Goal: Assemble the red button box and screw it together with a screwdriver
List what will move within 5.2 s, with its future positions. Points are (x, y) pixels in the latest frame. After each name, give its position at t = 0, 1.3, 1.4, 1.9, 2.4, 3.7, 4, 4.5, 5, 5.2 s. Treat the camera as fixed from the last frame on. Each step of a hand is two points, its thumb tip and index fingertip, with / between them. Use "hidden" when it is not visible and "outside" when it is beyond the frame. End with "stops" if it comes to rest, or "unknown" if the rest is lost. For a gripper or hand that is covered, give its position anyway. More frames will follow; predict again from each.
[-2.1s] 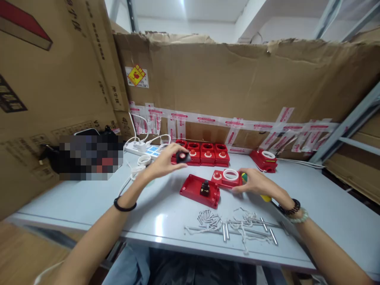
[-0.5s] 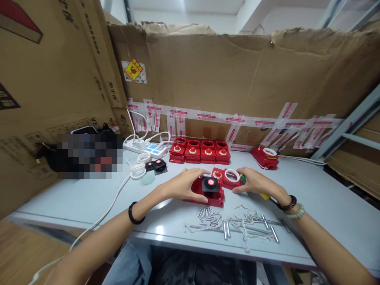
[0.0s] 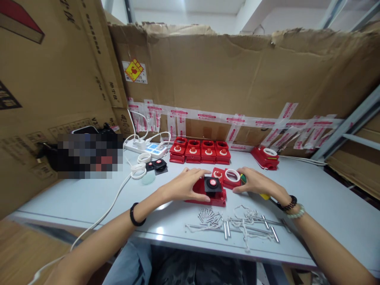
red box cover with white ring: (228, 178) (228, 176) (228, 176) (228, 176) (229, 177) (228, 173) (222, 171) (210, 181) (211, 185) (211, 186)
green and yellow screwdriver: (264, 196) (264, 195) (263, 195) (263, 195) (263, 196) (264, 193) (270, 196) (262, 206) (263, 213) (262, 212)
left hand: (210, 203)/(212, 175) (152, 184)/(148, 177) (151, 184)/(148, 177) (179, 172)/(176, 163) (215, 190)/(217, 179) (215, 188)/(220, 168) (218, 183)/(222, 152) (214, 196)/(219, 168) (215, 200)/(220, 175) (215, 201)/(221, 175)
right hand: (234, 191)/(236, 177) (234, 188)/(238, 179) (234, 188)/(239, 178) (235, 188)/(238, 178) (234, 189)/(239, 179) (236, 184)/(238, 172) (233, 187)/(230, 167) (223, 197)/(214, 174) (226, 200)/(213, 183) (225, 200)/(213, 182)

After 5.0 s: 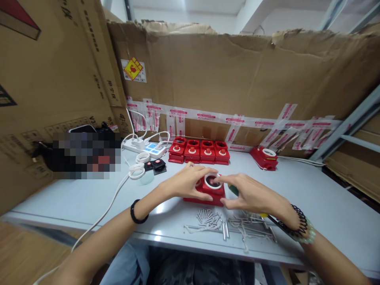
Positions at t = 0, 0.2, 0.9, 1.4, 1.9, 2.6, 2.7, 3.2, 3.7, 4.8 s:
green and yellow screwdriver: (262, 214) (261, 213) (263, 214) (263, 214) (260, 208) (235, 190) (233, 189) (237, 187) (243, 159) (234, 161)
right hand: (225, 201)/(212, 183) (224, 201)/(212, 183) (228, 202)/(212, 183) (229, 202)/(213, 182) (228, 191)/(216, 175) (238, 163)/(234, 162) (237, 164)/(232, 163) (241, 161)/(238, 159) (255, 136)/(254, 132) (242, 138)/(238, 136)

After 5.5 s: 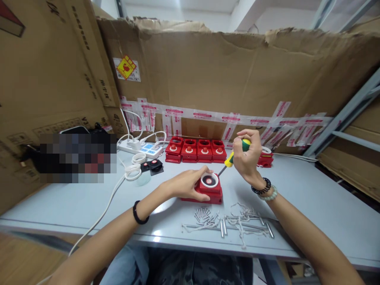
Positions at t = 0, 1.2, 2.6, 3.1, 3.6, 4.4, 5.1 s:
green and yellow screwdriver: (230, 160) (230, 159) (223, 157) (225, 158) (224, 160) (224, 157) (226, 161)
right hand: (238, 139)/(239, 135) (239, 136)/(237, 134) (222, 143)/(216, 138) (223, 143)/(219, 140) (219, 144)/(223, 145) (216, 145)/(226, 144) (222, 144)/(228, 151)

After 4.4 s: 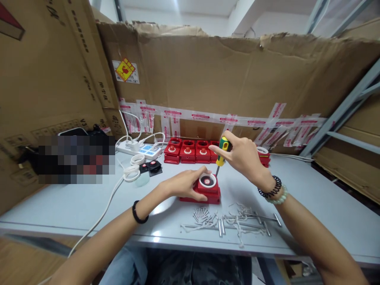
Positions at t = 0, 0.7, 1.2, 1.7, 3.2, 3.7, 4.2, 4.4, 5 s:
right hand: (214, 145)/(223, 145) (219, 144)/(225, 151) (216, 144)/(224, 153) (217, 138)/(215, 141) (228, 142)/(232, 150) (225, 145)/(230, 152) (219, 142)/(221, 144) (223, 146)/(218, 138) (217, 146)/(219, 146)

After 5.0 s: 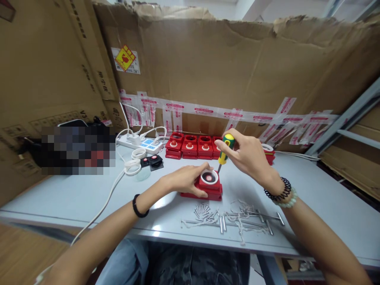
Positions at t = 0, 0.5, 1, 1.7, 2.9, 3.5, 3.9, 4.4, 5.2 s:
right hand: (221, 141)/(224, 142) (225, 145)/(214, 135) (223, 140)/(218, 136) (224, 139)/(218, 132) (224, 142)/(227, 135) (223, 144)/(218, 137) (223, 142)/(221, 140) (221, 139)/(228, 143) (222, 151)/(216, 139)

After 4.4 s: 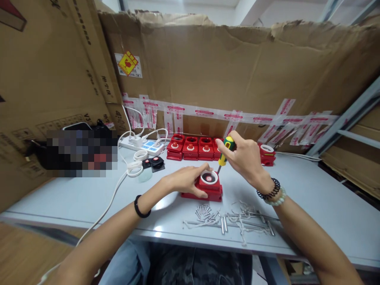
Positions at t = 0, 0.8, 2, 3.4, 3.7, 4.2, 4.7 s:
green and yellow screwdriver: (224, 157) (223, 157) (223, 157) (241, 170) (242, 167) stops
right hand: (221, 141)/(228, 145) (222, 152)/(217, 141) (217, 151)/(222, 144) (242, 162)/(247, 152) (244, 158)/(249, 150) stops

